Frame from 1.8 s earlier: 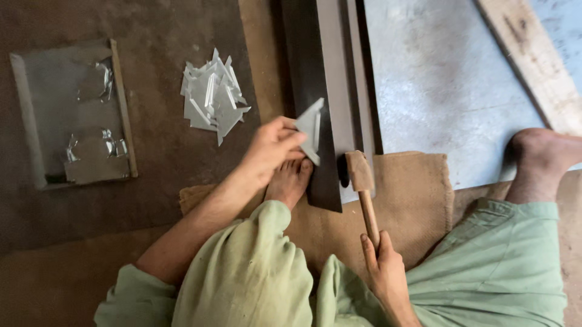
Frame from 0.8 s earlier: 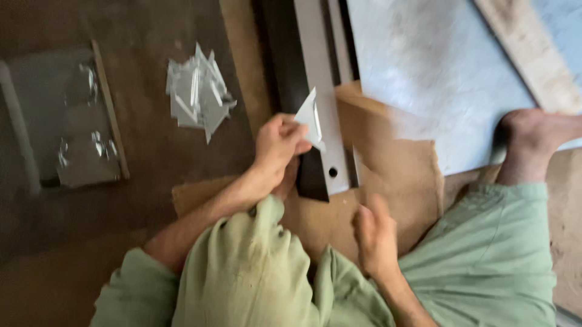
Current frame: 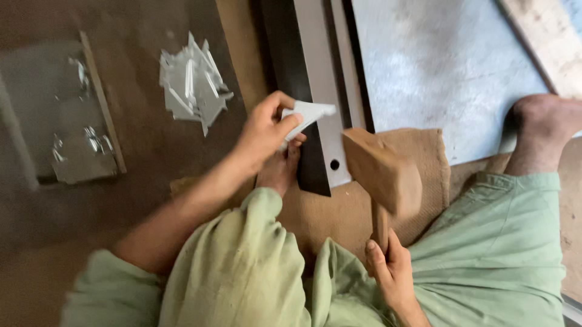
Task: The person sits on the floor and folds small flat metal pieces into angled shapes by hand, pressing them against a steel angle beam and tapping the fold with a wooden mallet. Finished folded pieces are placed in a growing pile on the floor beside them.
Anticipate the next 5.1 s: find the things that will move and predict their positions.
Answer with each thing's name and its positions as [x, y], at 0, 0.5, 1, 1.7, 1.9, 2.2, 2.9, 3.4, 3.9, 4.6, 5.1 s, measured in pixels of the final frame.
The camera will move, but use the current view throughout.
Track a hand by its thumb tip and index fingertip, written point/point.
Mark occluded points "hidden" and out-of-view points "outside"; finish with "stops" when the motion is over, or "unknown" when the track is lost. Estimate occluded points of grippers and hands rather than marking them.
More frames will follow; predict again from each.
wooden mallet: [382, 173] [376, 155] [370, 131] [434, 127] [378, 121] [376, 130] [401, 120] [437, 95] [379, 110] [392, 149] [418, 124]
triangular sheet-metal piece: [304, 115] [309, 123] [309, 125] [313, 131] [309, 127] [310, 125] [353, 131] [370, 177] [317, 143] [315, 132] [310, 132]
left hand: [299, 119]/[298, 114] [307, 122]/[306, 110] [309, 124]/[305, 107] [308, 129]/[294, 111] [307, 129]/[292, 108] [311, 123]/[300, 104] [331, 128]/[333, 134] [363, 168]/[368, 159] [316, 143]/[315, 144] [314, 131]/[312, 129] [312, 129]/[301, 128]
right hand: [370, 238]/[373, 246] [377, 236]/[371, 242] [360, 216]/[358, 226] [393, 195]/[372, 221] [381, 198]/[368, 217] [377, 200]/[370, 220] [373, 194]/[365, 208] [373, 192]/[386, 189] [348, 192]/[354, 191] [371, 211]/[375, 217] [391, 197]/[375, 216]

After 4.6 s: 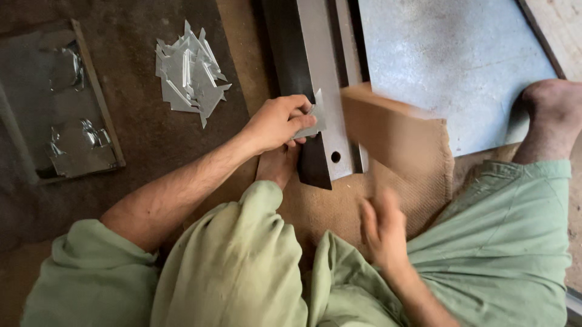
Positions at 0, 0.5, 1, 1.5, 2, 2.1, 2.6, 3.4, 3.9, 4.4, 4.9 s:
wooden mallet: [393, 136] [420, 110] [363, 108] [486, 156] [399, 137] [427, 153] [388, 146] [356, 142] [420, 170] [385, 128] [426, 140]
triangular sheet-metal piece: [313, 119] [312, 121] [318, 126] [382, 137] [391, 140] [388, 141] [370, 119] [222, 165] stops
triangular sheet-metal piece: [210, 97] [210, 97] [210, 97] [210, 97] [210, 97] [210, 97] [210, 97] [210, 97] [218, 102] [301, 110] [305, 111]
left hand: [313, 118]/[311, 117] [310, 116]/[300, 116] [307, 130]/[294, 128] [349, 125]/[350, 121] [347, 124]/[345, 124] [347, 126]/[345, 125] [326, 117]/[325, 115] [221, 114]/[203, 88] [217, 118]/[196, 107] [295, 109]/[300, 99] [304, 117]/[301, 99]
right hand: [371, 201]/[375, 207] [391, 186]/[375, 205] [365, 185]/[361, 200] [404, 215]/[399, 220] [366, 210]/[360, 221] [377, 213]/[370, 222] [368, 217]/[360, 229] [345, 205]/[347, 213] [366, 158]/[356, 154] [369, 198]/[368, 196] [386, 229]/[379, 219]

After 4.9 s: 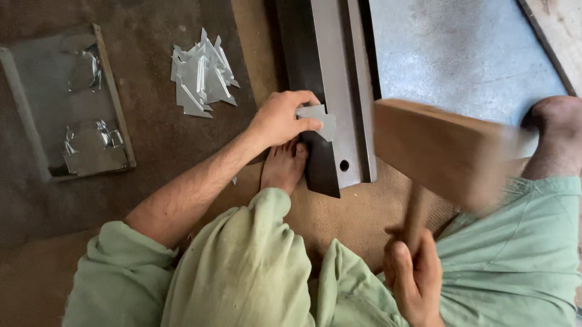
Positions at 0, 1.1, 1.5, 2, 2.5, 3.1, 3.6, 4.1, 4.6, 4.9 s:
wooden mallet: [441, 154] [385, 125] [409, 123] [401, 113] [436, 102] [373, 131] [496, 173] [379, 114] [423, 109] [383, 105]
triangular sheet-metal piece: [319, 121] [325, 127] [325, 120] [368, 126] [396, 145] [319, 117] [321, 118] [322, 120] [325, 123] [323, 129]
left hand: [317, 126]/[314, 108] [320, 124]/[304, 101] [320, 120]/[309, 105] [346, 118]/[346, 122] [369, 149]/[371, 139] [313, 121]/[315, 125] [318, 121]/[320, 123] [317, 122]/[314, 126] [320, 121]/[313, 122] [319, 122]/[310, 127]
right hand: [398, 244]/[390, 233] [378, 207]/[367, 228] [391, 203]/[387, 218] [371, 194]/[370, 202] [378, 193]/[392, 191] [355, 206]/[362, 214] [400, 229]/[399, 218] [371, 204]/[369, 213] [398, 187]/[385, 218] [374, 190]/[370, 216]

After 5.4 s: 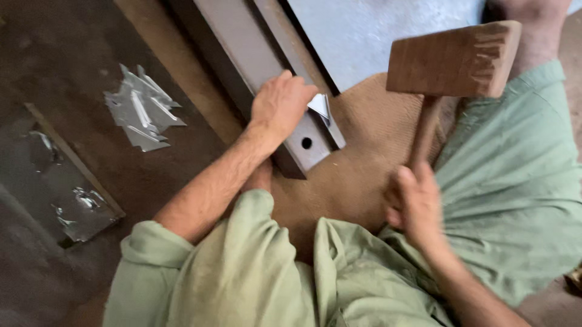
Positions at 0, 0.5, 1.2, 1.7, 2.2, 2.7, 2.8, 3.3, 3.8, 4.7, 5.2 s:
wooden mallet: [451, 61] [358, 96] [323, 120] [327, 120] [325, 122] [418, 110] [425, 108] [332, 74] [327, 78] [343, 70] [360, 22]
triangular sheet-metal piece: [319, 106] [322, 108] [181, 180] stops
triangular sheet-metal piece: hidden hidden [145, 140] [199, 120] [251, 98] [258, 106] [258, 106] [260, 105] [259, 106] [300, 98] [315, 134]
left hand: [300, 100]/[305, 101] [301, 100]/[301, 104] [174, 153]/[151, 146] [200, 136]/[195, 126] [248, 103]/[245, 109] [256, 109]/[254, 98] [255, 108]/[253, 96] [258, 105]/[247, 93] [259, 106]/[236, 89] [282, 99]/[289, 104] [312, 143]/[309, 129]
right hand: [401, 172]/[403, 178] [361, 181]/[358, 188] [339, 189]/[345, 199] [345, 188]/[349, 195] [353, 199]/[360, 210] [373, 216]/[368, 213] [360, 197]/[361, 199] [351, 166]/[347, 184] [344, 163]/[343, 182] [340, 159]/[339, 169] [320, 154]/[336, 137]

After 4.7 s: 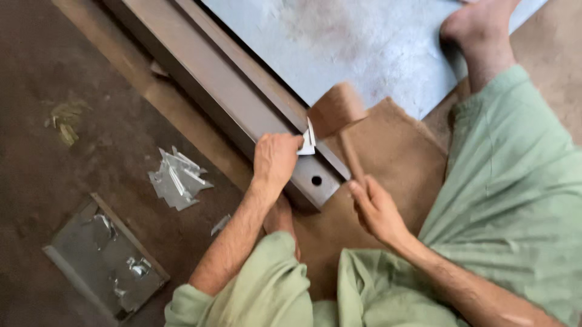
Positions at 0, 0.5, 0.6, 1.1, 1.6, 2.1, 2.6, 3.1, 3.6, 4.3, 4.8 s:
wooden mallet: [336, 111] [337, 72] [338, 73] [329, 149] [304, 138] [376, 97] [322, 123] [386, 108] [383, 124] [332, 159] [330, 158]
triangular sheet-metal piece: [306, 142] [323, 166] [317, 164] [273, 160] [273, 160] [277, 158] [277, 162] [321, 147] [320, 151] [239, 215] [220, 228]
left hand: [292, 146]/[298, 148] [322, 175]/[317, 164] [317, 179]/[315, 173] [270, 164]/[275, 162] [270, 165]/[274, 163] [275, 164]/[275, 167] [276, 167]/[271, 169] [301, 146]/[300, 144] [307, 146]/[308, 147] [228, 221]/[219, 214] [180, 193]/[160, 198]
right hand: [353, 185]/[355, 195] [331, 183]/[343, 166] [322, 182]/[333, 163] [365, 221]/[370, 222] [352, 207]/[358, 209] [369, 184]/[371, 212] [356, 186]/[358, 201] [405, 196]/[407, 207] [380, 206]/[380, 216] [361, 216]/[367, 224] [358, 213]/[370, 221]

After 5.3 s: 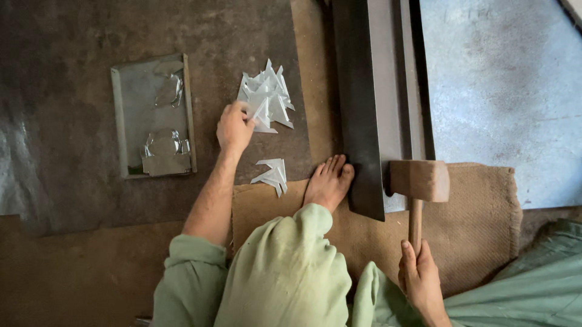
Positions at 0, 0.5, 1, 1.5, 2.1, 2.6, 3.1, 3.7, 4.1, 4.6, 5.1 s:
wooden mallet: [418, 181] [418, 180] [438, 195] [414, 174] [490, 176] [497, 173] [508, 175] [464, 153] [526, 118] [420, 175] [476, 184]
triangular sheet-metal piece: [256, 106] [303, 114] [371, 152] [370, 151] [376, 159] [370, 151] [418, 150] [416, 155] [424, 183] [375, 150] [375, 150]
left hand: [255, 120]/[246, 108] [299, 125]/[292, 114] [373, 156]/[369, 140] [378, 157]/[375, 142] [376, 159]/[367, 142] [374, 160]/[358, 136] [405, 144]/[410, 147] [411, 144]/[413, 147] [419, 193]/[412, 185] [373, 153]/[371, 158] [374, 153]/[371, 158]
right hand: [406, 245]/[407, 257] [409, 246]/[414, 256] [425, 272]/[426, 285] [411, 260]/[415, 272] [447, 244]/[429, 270] [458, 243]/[436, 255] [462, 249]/[450, 263] [437, 221]/[432, 235] [423, 201]/[443, 196] [405, 250]/[410, 253] [429, 243]/[435, 250]

